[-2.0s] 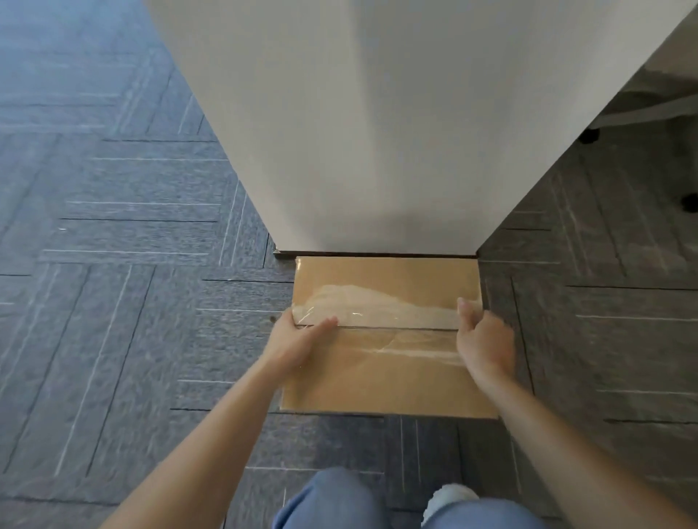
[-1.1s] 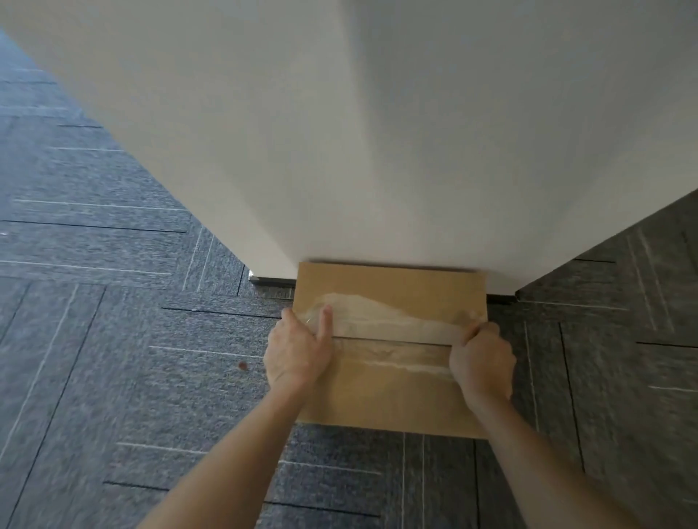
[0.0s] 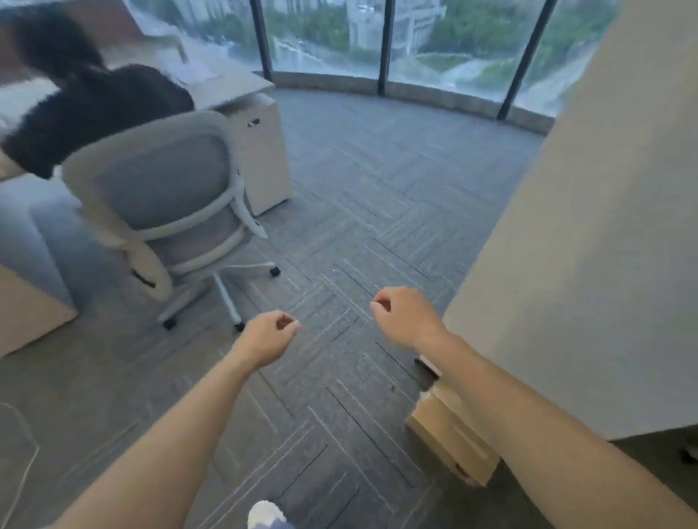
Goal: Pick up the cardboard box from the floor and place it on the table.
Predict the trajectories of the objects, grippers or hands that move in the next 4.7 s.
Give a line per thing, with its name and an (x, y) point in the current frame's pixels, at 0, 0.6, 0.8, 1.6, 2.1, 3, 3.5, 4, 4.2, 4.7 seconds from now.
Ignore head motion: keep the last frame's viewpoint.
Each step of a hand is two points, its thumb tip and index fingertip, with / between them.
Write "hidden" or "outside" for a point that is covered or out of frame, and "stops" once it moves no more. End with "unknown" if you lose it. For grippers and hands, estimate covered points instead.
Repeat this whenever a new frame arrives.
left hand: (299, 321)/(296, 325) outside outside outside outside unknown
right hand: (374, 303)/(376, 317) outside outside outside outside unknown

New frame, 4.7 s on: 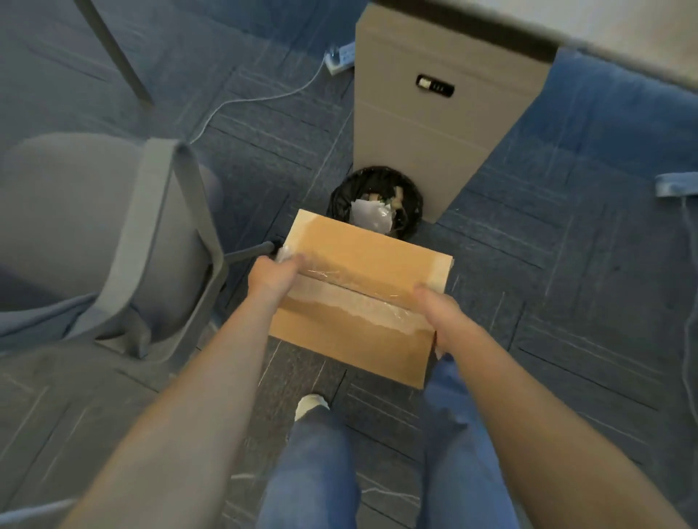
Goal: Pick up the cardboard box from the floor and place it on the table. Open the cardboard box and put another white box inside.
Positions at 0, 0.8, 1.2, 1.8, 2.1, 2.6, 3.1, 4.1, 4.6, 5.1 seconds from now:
taped brown cardboard box: (360, 297) outside outside outside outside outside outside outside outside outside
left hand: (304, 253)/(273, 259) outside outside outside outside outside outside outside outside outside

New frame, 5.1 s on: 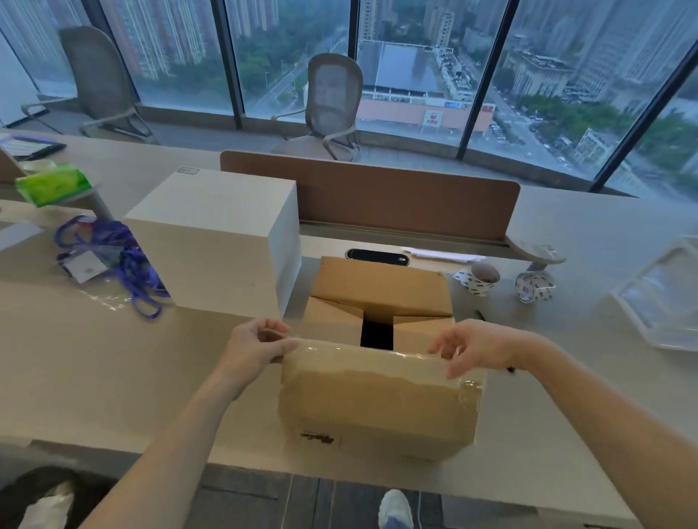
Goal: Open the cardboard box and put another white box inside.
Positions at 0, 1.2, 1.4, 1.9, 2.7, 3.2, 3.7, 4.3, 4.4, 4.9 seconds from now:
taped brown cardboard box: (378, 365) (375, 367) (370, 356) (369, 362) (372, 358) (370, 358) (373, 352) (372, 355) (371, 354) (374, 386)
left hand: (304, 342)/(290, 336) (365, 387)/(368, 380) (346, 347)/(350, 347) (264, 337)/(268, 334) (330, 356)/(350, 338) (272, 336)/(293, 324) (294, 347)/(285, 327) (305, 385)/(283, 330) (300, 392)/(283, 331) (326, 402)/(303, 338)
right hand: (442, 374)/(433, 363) (393, 411)/(384, 384) (380, 403)/(381, 395) (409, 343)/(419, 341) (460, 341)/(468, 339) (387, 355)/(379, 342) (431, 332)/(436, 314) (441, 390)/(449, 315) (448, 402)/(441, 319) (433, 442)/(439, 343)

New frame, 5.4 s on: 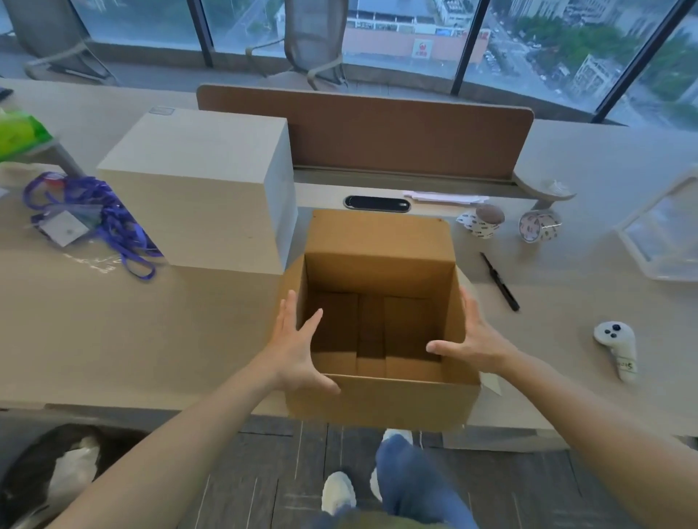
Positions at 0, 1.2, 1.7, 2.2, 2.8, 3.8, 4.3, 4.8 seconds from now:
taped brown cardboard box: (380, 325) (389, 286) (386, 279) stops
white box with small label: (200, 175) (200, 175) (200, 175) (212, 168) (189, 157) (416, 219) (406, 245) (402, 252)
left hand: (344, 387)/(321, 306) (360, 324)/(344, 279) (317, 173)/(301, 158) (183, 148)/(142, 146) (102, 130)/(90, 157) (333, 203)/(314, 228) (336, 238)/(320, 261) (288, 250)/(276, 272)
right hand: (423, 347)/(456, 283) (449, 282)/(465, 247) (350, 182)/(352, 181) (252, 136)/(286, 147) (200, 119)/(245, 135) (446, 186)/(449, 198) (441, 229)/(447, 239) (420, 239)/(424, 234)

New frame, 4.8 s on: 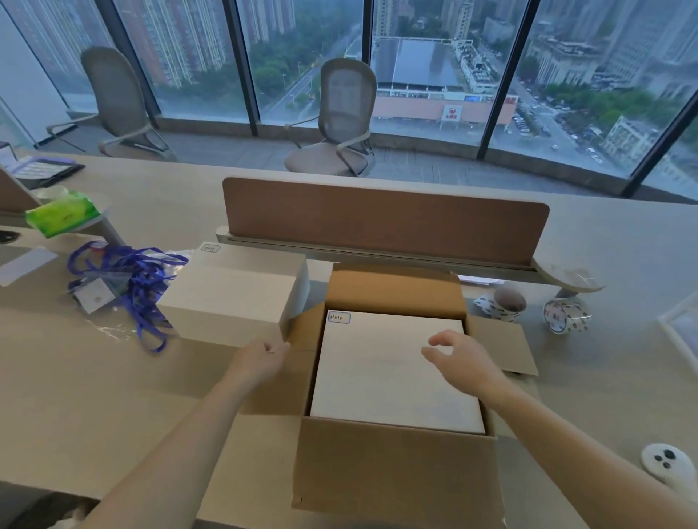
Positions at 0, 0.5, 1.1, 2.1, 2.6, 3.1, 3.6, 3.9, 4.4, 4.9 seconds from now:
taped brown cardboard box: (398, 393) (398, 393) (410, 393) (401, 396) (420, 389) (433, 389) (434, 390) (425, 388) (416, 367) (416, 367)
left hand: (286, 341)/(274, 361) (315, 350)/(299, 363) (296, 302)/(300, 322) (328, 310)/(342, 315) (358, 351)/(362, 342) (331, 377)/(354, 340) (339, 382)/(352, 342) (324, 397)/(362, 351) (342, 407)/(360, 369) (343, 405)/(327, 367)
right hand: (422, 344)/(428, 334) (416, 404)/(431, 368) (426, 391)/(437, 373) (436, 403)/(449, 381) (509, 375)/(534, 361) (550, 339)/(561, 361) (462, 344)/(465, 366) (474, 354)/(465, 349) (559, 463)/(532, 438) (489, 365)/(506, 387)

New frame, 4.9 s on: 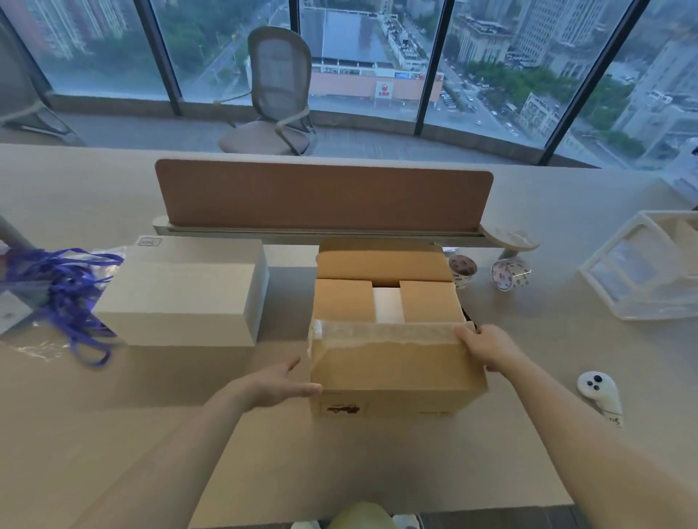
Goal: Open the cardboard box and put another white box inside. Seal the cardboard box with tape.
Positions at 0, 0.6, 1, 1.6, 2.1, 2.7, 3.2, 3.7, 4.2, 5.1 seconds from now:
taped brown cardboard box: (390, 338) (396, 329) (397, 330) (400, 340) (392, 340) (390, 342) (395, 339) (400, 331) (404, 330) (406, 329)
left hand: (324, 386)/(300, 352) (316, 325)/(317, 343) (309, 325)/(309, 351) (317, 312)/(313, 343) (317, 312)/(316, 326) (305, 317)/(307, 320) (372, 311)/(363, 299) (477, 309)/(450, 280) (465, 318)/(450, 282) (467, 318)/(452, 283)
right hand: (455, 326)/(470, 344) (458, 331)/(469, 345) (449, 256)/(448, 275) (459, 297)/(452, 293) (459, 310)/(460, 327) (456, 312)/(455, 329) (456, 312)/(443, 326) (506, 262)/(507, 264) (518, 231)/(536, 244) (532, 245)/(533, 249)

